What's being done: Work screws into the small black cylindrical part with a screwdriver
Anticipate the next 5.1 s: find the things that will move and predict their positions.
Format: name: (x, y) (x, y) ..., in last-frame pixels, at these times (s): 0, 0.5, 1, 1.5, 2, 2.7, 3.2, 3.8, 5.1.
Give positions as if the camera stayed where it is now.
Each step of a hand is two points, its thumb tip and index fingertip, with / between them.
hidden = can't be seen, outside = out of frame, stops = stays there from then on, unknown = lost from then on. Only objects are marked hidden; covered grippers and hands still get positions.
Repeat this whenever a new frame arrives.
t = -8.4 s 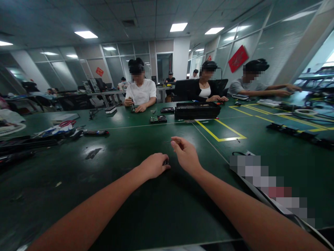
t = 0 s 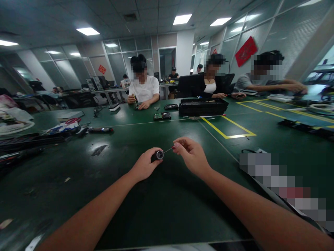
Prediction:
right hand: (175, 144)/(173, 144) (172, 146)/(174, 148) (169, 148)/(177, 155) (172, 146)/(168, 147) (173, 148)/(169, 146) (173, 145)/(173, 146) (177, 139)/(175, 143) (177, 140)/(175, 144) (173, 142)/(176, 150)

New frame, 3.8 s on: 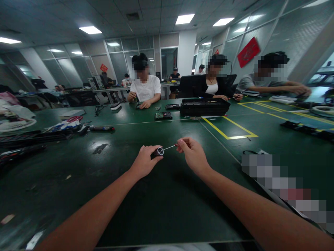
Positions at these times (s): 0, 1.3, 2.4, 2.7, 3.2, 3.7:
small red-handled screwdriver: (176, 145) (174, 147) (177, 145) (180, 145) (182, 140) (181, 146)
left hand: (161, 157)/(162, 148) (161, 157)/(163, 147) (160, 155)/(162, 146) (159, 157)/(161, 148) (160, 155)/(161, 143) (176, 166)/(176, 159)
right hand: (179, 140)/(177, 144) (175, 141)/(178, 149) (180, 138)/(178, 142) (183, 137)/(182, 141) (182, 138)/(179, 133) (179, 142)/(180, 138)

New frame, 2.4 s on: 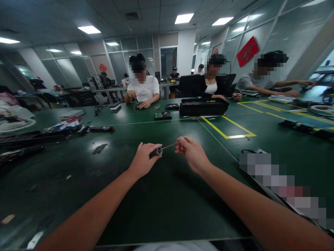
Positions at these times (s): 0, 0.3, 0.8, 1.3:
small red-handled screwdriver: (175, 144) (178, 144) (181, 139) (180, 145)
left hand: (159, 155)/(161, 145) (158, 156)/(160, 147) (159, 154)/(160, 142) (175, 165)/(175, 158)
right hand: (179, 137)/(177, 141) (182, 136)/(180, 140) (180, 137)/(178, 132) (178, 141)/(179, 137)

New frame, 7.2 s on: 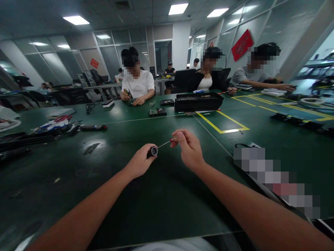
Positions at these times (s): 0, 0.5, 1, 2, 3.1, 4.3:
small red-handled screwdriver: (171, 141) (168, 143) (167, 146) (166, 148) (164, 143) (173, 137)
right hand: (178, 133)/(173, 135) (172, 137)/(169, 139) (167, 140)/(178, 153) (166, 146)/(163, 141) (168, 141)/(167, 141) (174, 136)/(173, 133)

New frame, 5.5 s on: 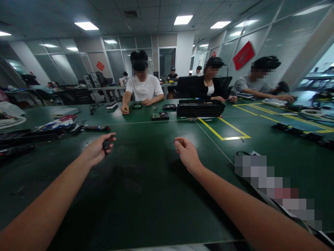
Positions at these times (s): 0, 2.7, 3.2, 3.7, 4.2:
small red-handled screwdriver: (175, 142) hidden hidden hidden (169, 156)
right hand: (175, 141)/(174, 140) (174, 142)/(172, 141) (174, 142)/(172, 141) (173, 143)/(171, 140) (165, 148)/(170, 155)

